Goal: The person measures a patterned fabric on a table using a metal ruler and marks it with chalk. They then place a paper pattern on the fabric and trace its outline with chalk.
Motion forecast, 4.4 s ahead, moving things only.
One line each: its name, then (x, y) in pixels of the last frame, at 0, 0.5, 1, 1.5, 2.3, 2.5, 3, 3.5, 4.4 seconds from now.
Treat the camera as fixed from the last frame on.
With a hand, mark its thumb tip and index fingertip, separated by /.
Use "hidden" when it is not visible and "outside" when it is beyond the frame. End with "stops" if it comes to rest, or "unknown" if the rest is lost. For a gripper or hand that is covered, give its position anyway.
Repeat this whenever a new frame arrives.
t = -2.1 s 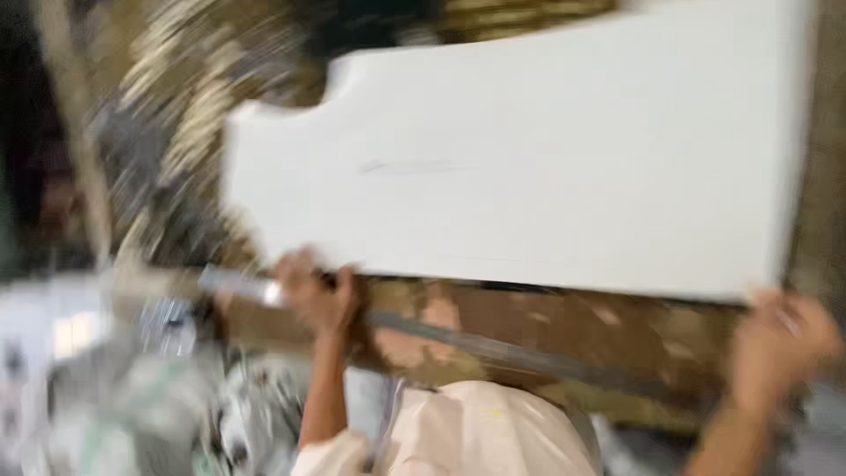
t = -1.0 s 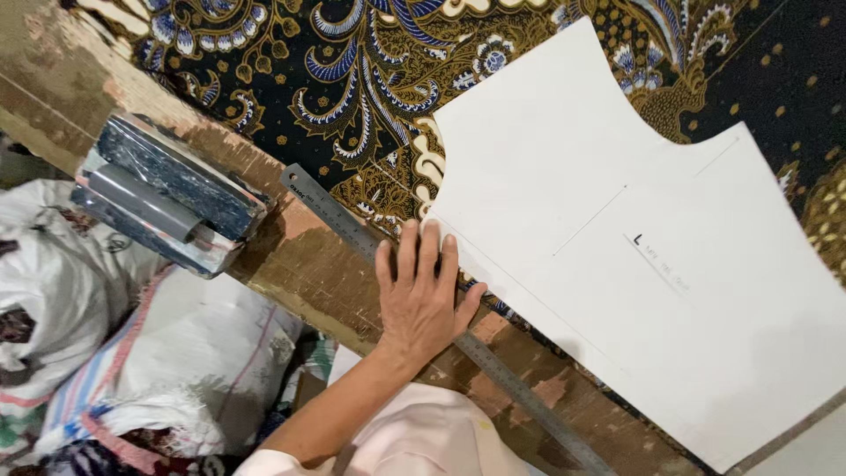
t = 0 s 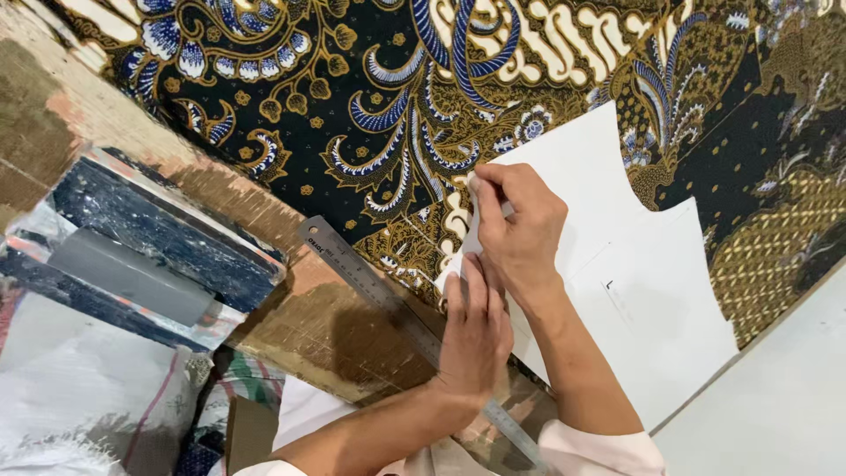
small white chalk piece: (472, 177) (469, 179) (474, 200) (468, 232) (437, 281) (459, 267) (455, 259) (559, 269) (553, 274)
left hand: (490, 311)/(486, 273) (489, 323)/(475, 284) (494, 326)/(493, 273) (491, 331)/(494, 280) (484, 302)/(489, 282) (479, 304)/(495, 272) (461, 295)/(483, 270) (495, 311)/(499, 269) (461, 311)/(453, 302)
right hand: (481, 180)/(480, 171) (476, 176)/(475, 166) (477, 203)/(478, 196) (474, 233)/(476, 231) (446, 280)/(447, 278) (463, 269)/(461, 266) (460, 258)/(459, 257) (564, 271)/(563, 263) (563, 275)/(559, 273)

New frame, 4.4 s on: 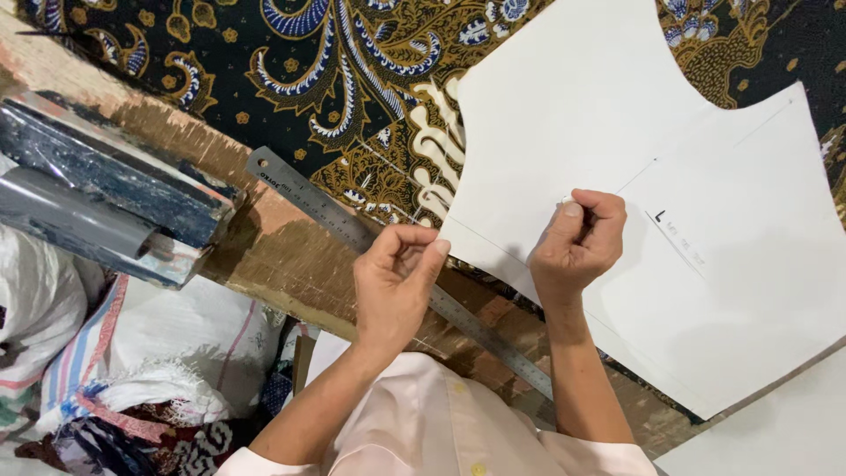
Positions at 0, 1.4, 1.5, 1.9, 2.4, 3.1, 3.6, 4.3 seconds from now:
small white chalk piece: (567, 201) (589, 198) (598, 187) (445, 70) hidden hidden hidden (574, 108)
left hand: (444, 246)/(437, 237) (505, 230)/(498, 183) (499, 216)/(495, 171) (456, 159)/(456, 100) (476, 183)/(468, 123) (466, 178)/(465, 117) (478, 186)/(468, 112) (488, 196)/(448, 134)
right hand: (581, 201)/(575, 199) (597, 201)/(599, 194) (600, 192)/(602, 185) (464, 74)/(457, 52) (439, 91)/(430, 70) (547, 16)/(530, 3) outside (585, 105)/(586, 103)

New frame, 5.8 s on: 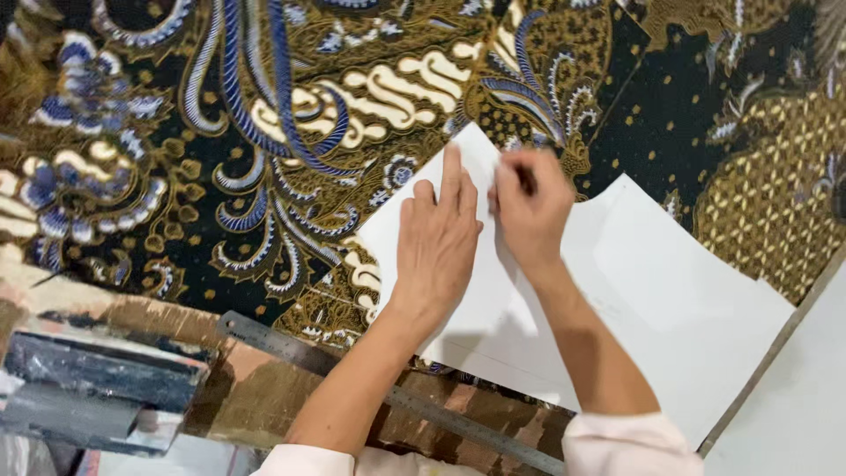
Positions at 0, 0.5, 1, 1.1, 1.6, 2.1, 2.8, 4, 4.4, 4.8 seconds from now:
small white chalk piece: hidden (477, 123) (534, 187) (546, 197) (628, 175) (615, 177) hidden hidden (627, 190) (631, 173)
left hand: (468, 225)/(460, 174) (474, 222)/(471, 152) (486, 219)/(478, 150) (488, 220)/(480, 150) (482, 227)/(510, 192) (528, 253)/(532, 199) (526, 250)/(529, 199) (527, 252)/(531, 198) (543, 250)/(553, 202) (583, 276)/(610, 202)
right hand: (500, 169)/(501, 166) (484, 128)/(483, 120) (539, 194)/(537, 184) (552, 202)/(550, 193) (634, 175)/(631, 173) (623, 178)/(617, 179) (615, 201)/(609, 189) (552, 193)/(554, 183) (631, 192)/(629, 194) (644, 174)/(640, 169)

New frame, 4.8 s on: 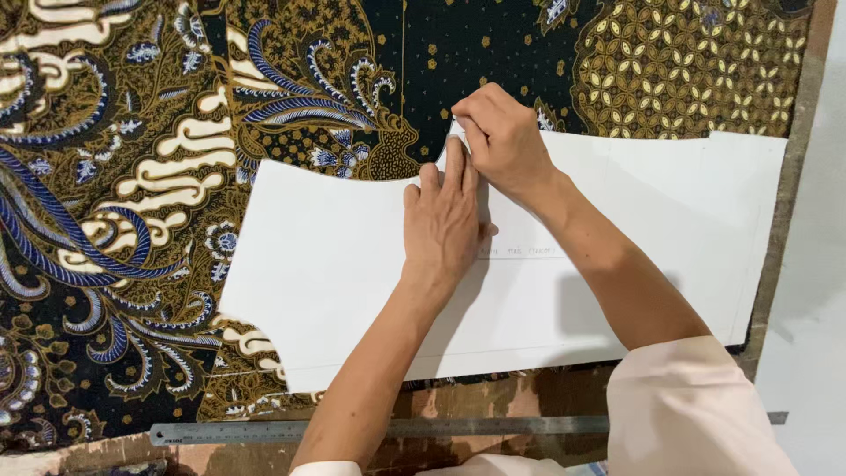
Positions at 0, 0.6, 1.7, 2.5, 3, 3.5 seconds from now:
small white chalk piece: (456, 119) (460, 125) (685, 143) (718, 134) (719, 128) (720, 123)
left hand: (486, 236)/(464, 154) (490, 239)/(467, 145) (483, 234)/(452, 154) (473, 233)/(444, 154) (476, 238)/(444, 156) (479, 231)/(458, 154)
right hand: (469, 113)/(461, 110) (466, 120)/(462, 116) (698, 144)/(690, 143) (726, 133)/(722, 134) (713, 125)/(708, 127) (739, 126)/(728, 120)

